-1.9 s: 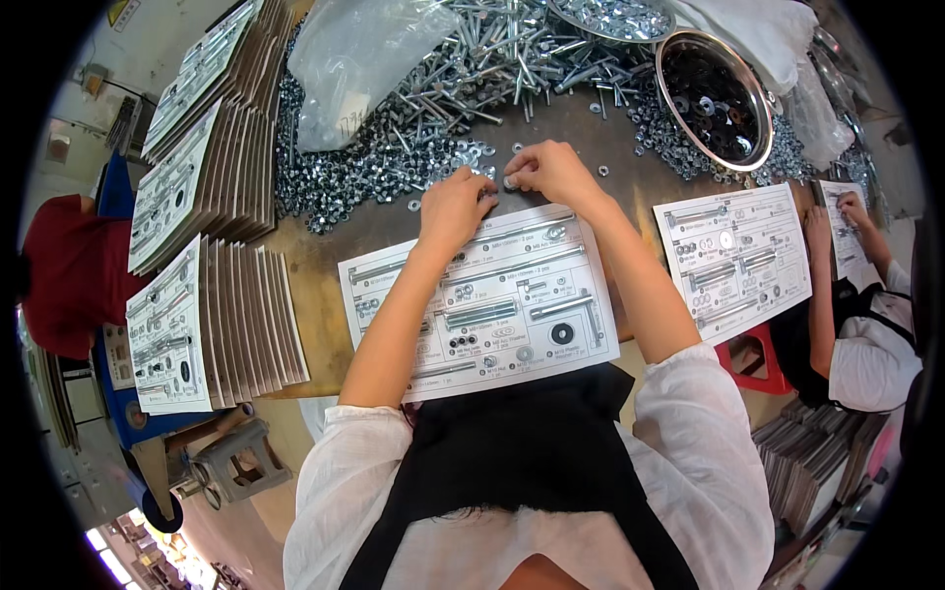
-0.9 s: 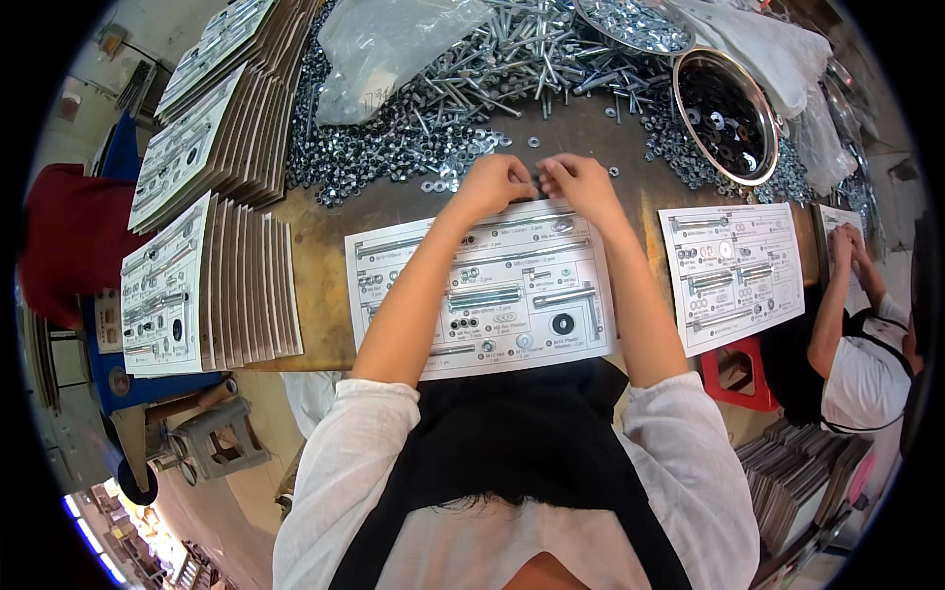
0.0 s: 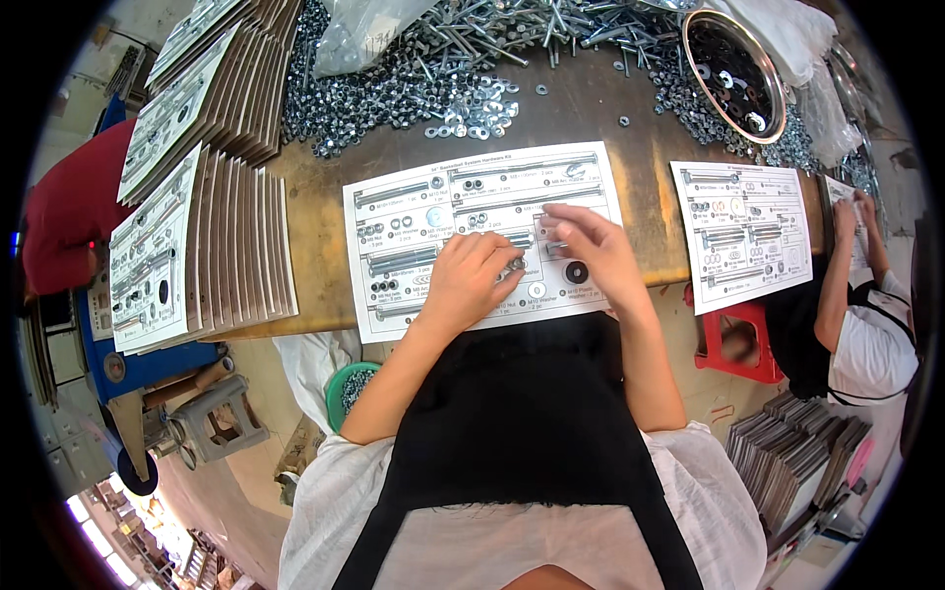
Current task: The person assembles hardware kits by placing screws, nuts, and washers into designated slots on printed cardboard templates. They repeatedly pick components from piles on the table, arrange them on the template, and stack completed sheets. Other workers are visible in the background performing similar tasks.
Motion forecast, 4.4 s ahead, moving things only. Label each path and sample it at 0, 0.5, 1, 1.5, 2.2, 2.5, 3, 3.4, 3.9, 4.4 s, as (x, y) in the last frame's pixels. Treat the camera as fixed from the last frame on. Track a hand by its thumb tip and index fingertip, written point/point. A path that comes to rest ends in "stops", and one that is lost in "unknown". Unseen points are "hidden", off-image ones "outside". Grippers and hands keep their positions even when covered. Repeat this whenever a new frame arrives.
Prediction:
small silver washers: hidden hidden (497, 122) (516, 120) (500, 136) (493, 136) (490, 133) (496, 126) (449, 201) (433, 240)
left hand: (517, 272)/(518, 255) (498, 236)/(495, 227) (478, 128)/(472, 120) (504, 147)/(510, 137) (500, 145)/(487, 144) (486, 141)/(477, 140) (485, 140)/(482, 132) (487, 133)/(480, 124) (448, 214)/(443, 187) (432, 255)/(423, 236)
right hand: (560, 225)/(547, 210) (569, 199)/(557, 194) (513, 125)/(516, 113) (521, 123)/(523, 118) (512, 129)/(508, 124) (503, 139)/(501, 128) (499, 141)/(498, 132) (501, 129)/(497, 121) (457, 197)/(457, 184) (437, 236)/(440, 220)

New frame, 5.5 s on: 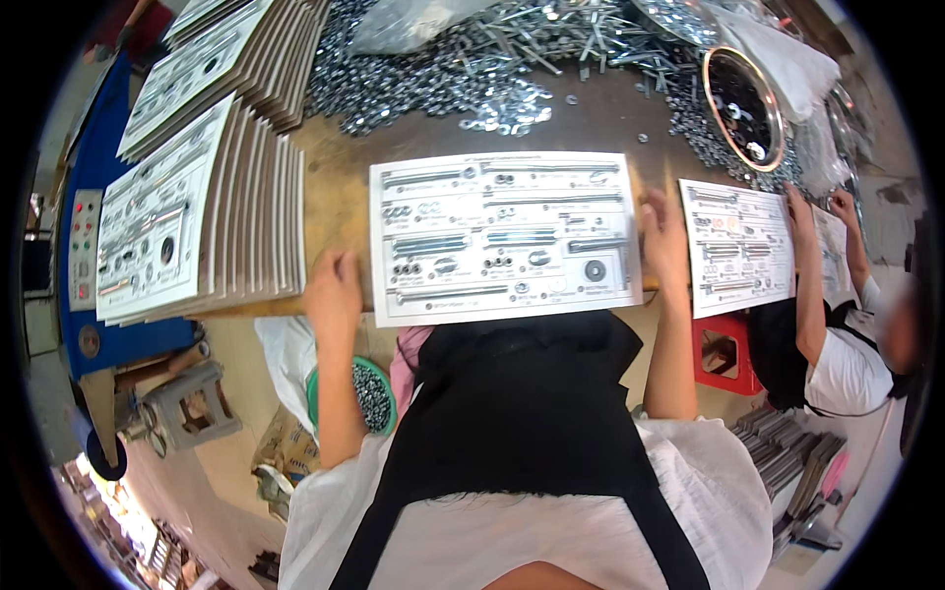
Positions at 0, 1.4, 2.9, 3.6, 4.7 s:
printed cardboard template: (505, 236) (258, 120) (145, 214) stops
printed cardboard template: (740, 246) (740, 246) (740, 246) (744, 256) (522, 237)
left hand: (349, 259)/(345, 258) (127, 299)/(127, 253) (497, 257)/(500, 230) (681, 291)/(671, 303) (391, 312)/(389, 334)
right hand: (647, 207)/(652, 191) outside (715, 199)/(714, 188) (757, 312)/(761, 307) (658, 294)/(655, 279)

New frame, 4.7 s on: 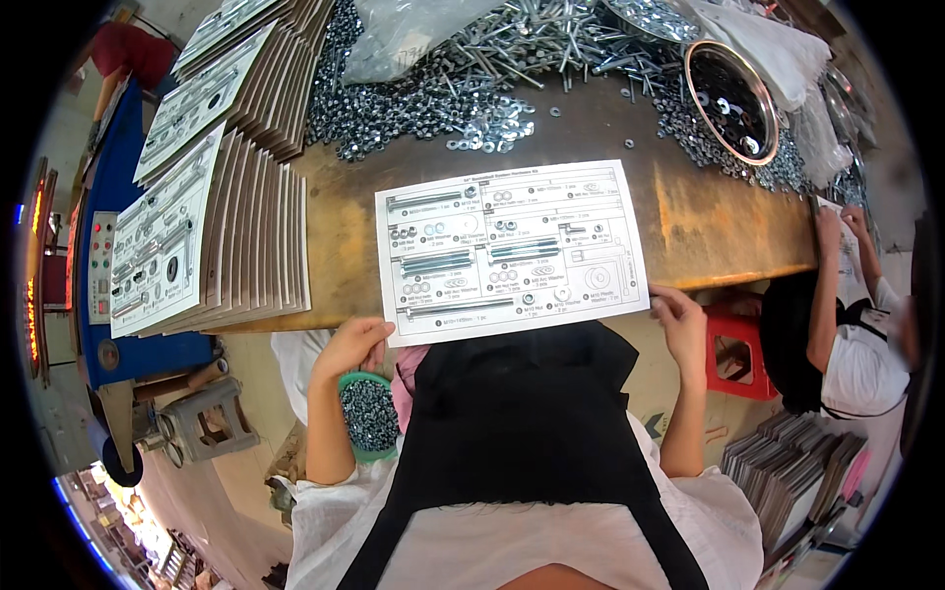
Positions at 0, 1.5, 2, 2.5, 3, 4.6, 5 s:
long silver bolt: hidden hidden (581, 67) (572, 107) (525, 158) (579, 207) (579, 207)
long silver bolt: hidden hidden hidden (582, 114) (588, 125) (579, 202) (579, 202)
long silver bolt: hidden hidden hidden (565, 120) (565, 120) (561, 132) (575, 159)
left hand: (391, 325)/(390, 346) (460, 233)/(462, 228) (468, 243)/(471, 237) (514, 151)/(531, 154) (515, 127)/(532, 137) (552, 110)/(548, 110) (516, 95)/(503, 89)
right hand: (657, 302)/(653, 287) (565, 39)/(554, 55) (584, 75)/(580, 93) (583, 132)/(583, 139) (602, 154)/(595, 146) (585, 125)/(576, 115) (596, 162)/(592, 155)

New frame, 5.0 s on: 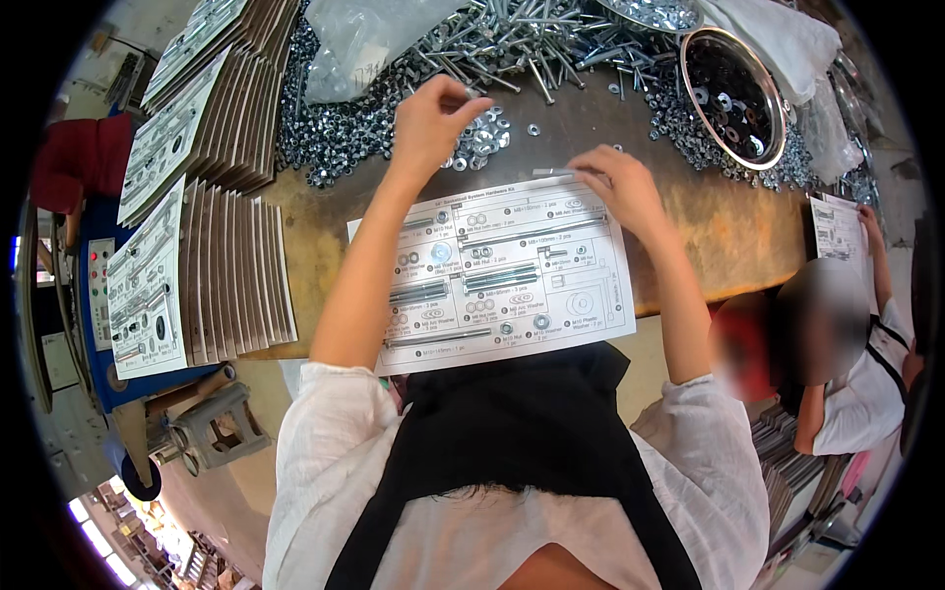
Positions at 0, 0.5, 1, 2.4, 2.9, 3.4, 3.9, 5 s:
long silver bolt: (555, 173) (549, 193) (542, 191) (533, 194) stops
short thick silver bolt: hidden hidden hidden (605, 71) (597, 225) (590, 278) (577, 279) (577, 279)
large black washer: hidden hidden hidden hidden hidden hidden (722, 107) (534, 266)
left hand: (485, 106)/(470, 99) (518, 202)/(517, 192) (509, 205)/(517, 197) (517, 222)/(523, 202) (568, 237)/(584, 215) (568, 287)/(575, 268) (529, 273)/(539, 261) (515, 265)/(516, 251)
right hand: (579, 173)/(575, 165) (579, 193)/(573, 186) (580, 195)/(572, 185) (608, 59)/(604, 77) (612, 226)/(612, 216) (599, 286)/(614, 281) (719, 113)/(726, 107) (533, 272)/(544, 254)

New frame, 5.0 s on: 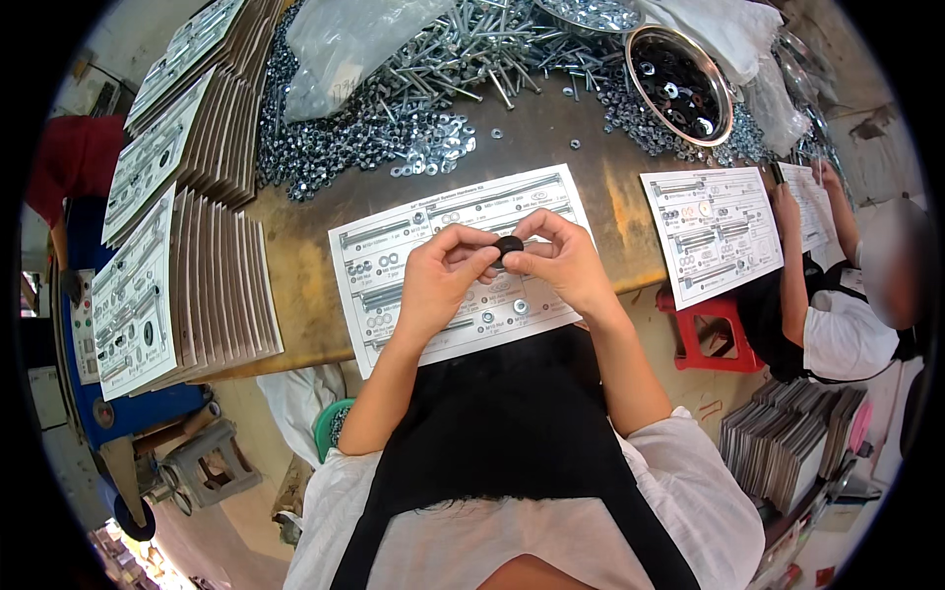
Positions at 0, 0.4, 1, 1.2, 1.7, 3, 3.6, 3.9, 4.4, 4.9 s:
large black washer: (508, 249) (461, 256) (486, 263) (547, 272) (556, 288) hidden hidden hidden hidden hidden
small steel nuts: hidden hidden hidden hidden hidden (367, 186) (370, 180) (458, 221) hidden hidden
left hand: (490, 250)/(490, 238) (442, 249)/(442, 241) (478, 262)/(473, 250) (467, 256)/(469, 246) (414, 265)/(422, 261) (328, 196)/(325, 185) (321, 194)/(322, 187) (322, 194)/(321, 188) (294, 203)/(302, 205) (324, 224)/(318, 225)
right hand: (508, 255)/(517, 238) (477, 260)/(485, 247) (496, 260)/(494, 243) (552, 272)/(549, 261) (563, 279)/(566, 274) (374, 197)/(375, 182) (376, 179)/(376, 167) (464, 220)/(459, 210) (391, 207)/(389, 200) (382, 192)/(381, 184)

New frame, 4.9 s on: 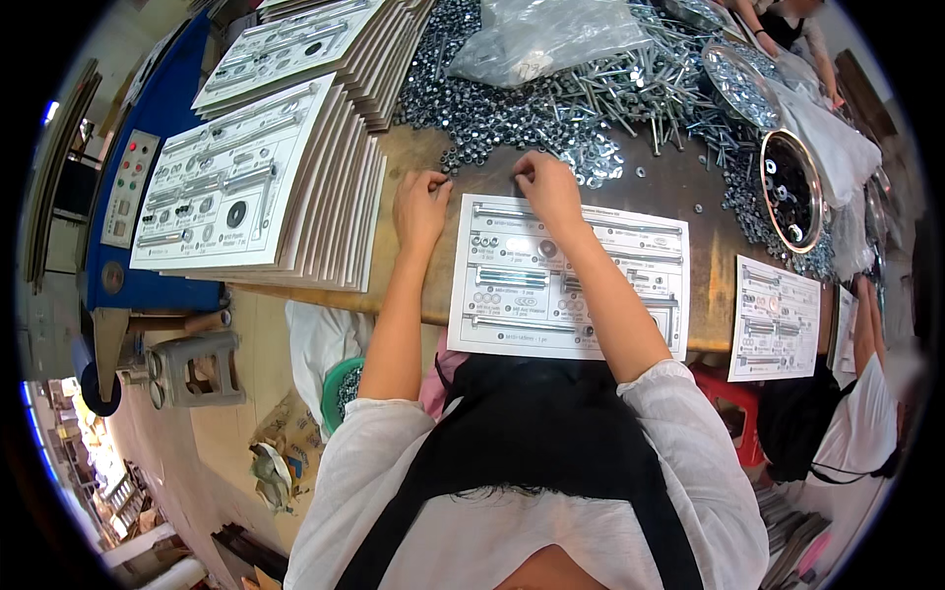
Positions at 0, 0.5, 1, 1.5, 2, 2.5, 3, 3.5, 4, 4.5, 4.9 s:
small steel nuts: (520, 177) (547, 205) (572, 304) stops
small steel nuts: hidden hidden hidden hidden (470, 163) (492, 295) (490, 297) (490, 297) (490, 297) (490, 297) hidden
small silver washers: hidden hidden hidden hidden hidden hidden hidden (576, 174) (569, 175) (580, 189) (604, 199)
left hand: (448, 184)/(441, 182) (473, 217)/(468, 207) (556, 310)/(558, 298) (453, 170)/(446, 165) (448, 178)/(441, 172) (473, 300)/(471, 285) (474, 292)/(471, 281) (566, 173)/(558, 164) (549, 168)/(549, 163) (571, 194)/(575, 184) (605, 203)/(601, 191)
right hand: (519, 178)/(521, 170) (547, 212)/(550, 201) (576, 312)/(578, 299) (525, 169)/(527, 163) (473, 168)/(478, 160) (495, 301)/(496, 290) (515, 277)/(514, 264) (588, 195)/(592, 184) (582, 191)/(587, 183) (584, 191)/(587, 183) (606, 204)/(614, 196)

